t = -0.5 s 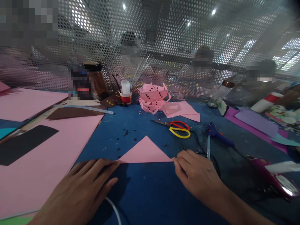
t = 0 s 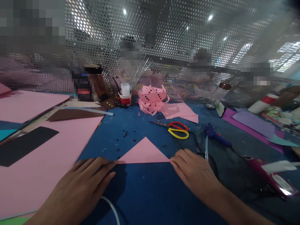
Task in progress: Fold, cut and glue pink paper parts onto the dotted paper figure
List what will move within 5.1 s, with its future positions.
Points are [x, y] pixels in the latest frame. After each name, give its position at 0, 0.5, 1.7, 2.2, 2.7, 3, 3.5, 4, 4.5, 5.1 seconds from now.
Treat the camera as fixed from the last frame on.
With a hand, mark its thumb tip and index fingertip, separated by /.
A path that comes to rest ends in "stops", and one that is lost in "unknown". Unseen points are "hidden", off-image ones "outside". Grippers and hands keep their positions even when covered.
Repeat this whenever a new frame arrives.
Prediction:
pink paper triangle: [145, 153] [145, 150] [157, 140] [166, 152] [178, 165] [177, 161] [156, 165] [156, 172] [157, 173] [153, 178]
blue hot glue gun: [214, 134] [214, 134] [214, 134] [214, 134] [214, 134] [214, 134] [213, 133] [219, 127] [176, 151] [166, 172]
right hand: [174, 160]/[174, 164] [174, 158]/[175, 163] [180, 152]/[177, 147] [181, 149]/[179, 150] [185, 144]/[185, 149] [185, 140]/[182, 148] [220, 137]/[218, 130] [222, 133]/[223, 127] [175, 164]/[173, 158] [165, 182]/[174, 181]

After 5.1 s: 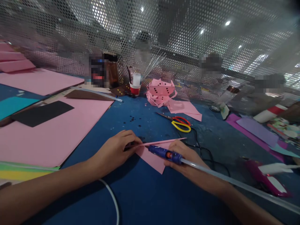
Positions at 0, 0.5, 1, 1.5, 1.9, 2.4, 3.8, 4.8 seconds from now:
pink paper triangle: [154, 159] [154, 159] [154, 159] [154, 157] [154, 156] [155, 155] [154, 154] [155, 152]
blue hot glue gun: [166, 154] [165, 154] [165, 154] [168, 154] [170, 153] [174, 153] [180, 151] [214, 127]
right hand: [165, 161]/[173, 163] [164, 161]/[173, 162] [165, 159]/[174, 163] [168, 159]/[175, 162] [171, 158]/[175, 159] [174, 158]/[178, 159] [181, 156]/[187, 159] [213, 131]/[218, 127]

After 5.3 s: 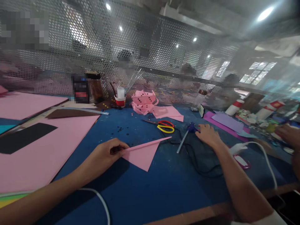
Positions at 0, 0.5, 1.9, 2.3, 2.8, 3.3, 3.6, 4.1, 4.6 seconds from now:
pink paper triangle: [143, 155] [143, 159] [141, 168] stops
left hand: [127, 149]/[128, 150] [130, 152]/[130, 153] [126, 154]/[127, 159] [126, 154]/[129, 157] [125, 156]/[132, 157] [124, 160]/[133, 160] [122, 161]/[132, 162] [121, 162]/[135, 160] [121, 161]/[138, 159]
right hand: [197, 129]/[199, 125] [153, 144]/[152, 147] [148, 152]/[148, 155] [147, 151]/[147, 155] [148, 150]/[147, 155] [148, 151]/[147, 155] [149, 151]/[144, 153] [147, 156]/[140, 156] [148, 156]/[141, 156]

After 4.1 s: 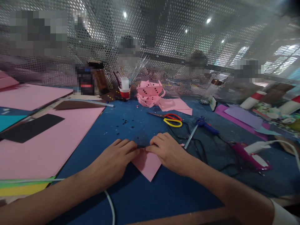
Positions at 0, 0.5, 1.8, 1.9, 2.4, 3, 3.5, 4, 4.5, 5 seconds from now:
left hand: [126, 155]/[140, 154] [126, 154]/[143, 152] [123, 153]/[146, 150] [123, 153]/[145, 151] [126, 153]/[144, 152] [126, 153]/[142, 154] [123, 152]/[137, 156] [123, 152]/[133, 158] [123, 151]/[132, 156] [122, 152]/[138, 152]
right hand: [152, 150]/[146, 150] [154, 150]/[146, 150] [162, 149]/[158, 152] [164, 148]/[160, 151] [156, 150]/[148, 149] [159, 151]/[157, 153] [164, 149]/[163, 152] [168, 147]/[168, 152] [169, 147]/[170, 152] [158, 150]/[149, 148]

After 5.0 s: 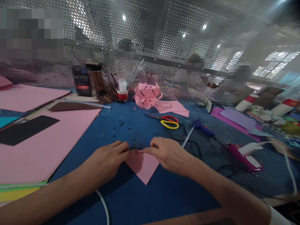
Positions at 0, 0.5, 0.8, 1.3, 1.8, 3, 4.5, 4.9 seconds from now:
red and yellow scissors: [165, 121] [165, 121] [165, 121] [163, 120] [172, 118] [157, 134] [140, 137] [144, 137]
left hand: [118, 154]/[134, 154] [118, 154]/[138, 152] [117, 155]/[139, 153] [118, 152]/[137, 152] [119, 152]/[139, 151] [118, 155]/[140, 153] [119, 154]/[127, 160] [118, 154]/[129, 159]
right hand: [154, 151]/[146, 150] [149, 154]/[145, 153] [158, 153]/[154, 154] [164, 122]/[165, 117] [171, 120]/[171, 117] [146, 135]/[152, 141] [130, 137]/[137, 144] [135, 137]/[142, 144]

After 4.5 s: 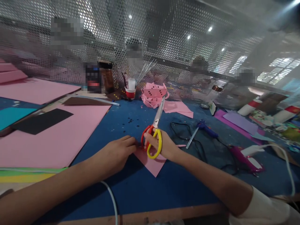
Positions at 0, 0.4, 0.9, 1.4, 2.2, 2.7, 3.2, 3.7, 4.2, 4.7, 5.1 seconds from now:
pink paper triangle: [152, 161] [152, 160] [152, 157] [153, 157] [153, 158] [150, 153] [151, 150] [152, 147] [152, 144] [152, 142] [152, 141]
red and yellow scissors: [154, 133] [158, 132] [176, 131] [172, 117] stops
left hand: [129, 148]/[136, 155] [129, 148]/[138, 153] [126, 148]/[140, 153] [129, 147]/[138, 153] [133, 147]/[142, 149] [134, 141]/[138, 144] [134, 137]/[132, 140] [134, 133]/[130, 133] [133, 131]/[129, 129] stops
right hand: [142, 133]/[147, 140] [147, 133]/[152, 140] [164, 132]/[168, 140] [168, 120]/[171, 119] [167, 147]/[166, 146] [166, 142]/[164, 143] [168, 138]/[166, 140] [169, 135]/[169, 138] [171, 132]/[169, 134] [171, 131]/[170, 132] [172, 129]/[171, 130]

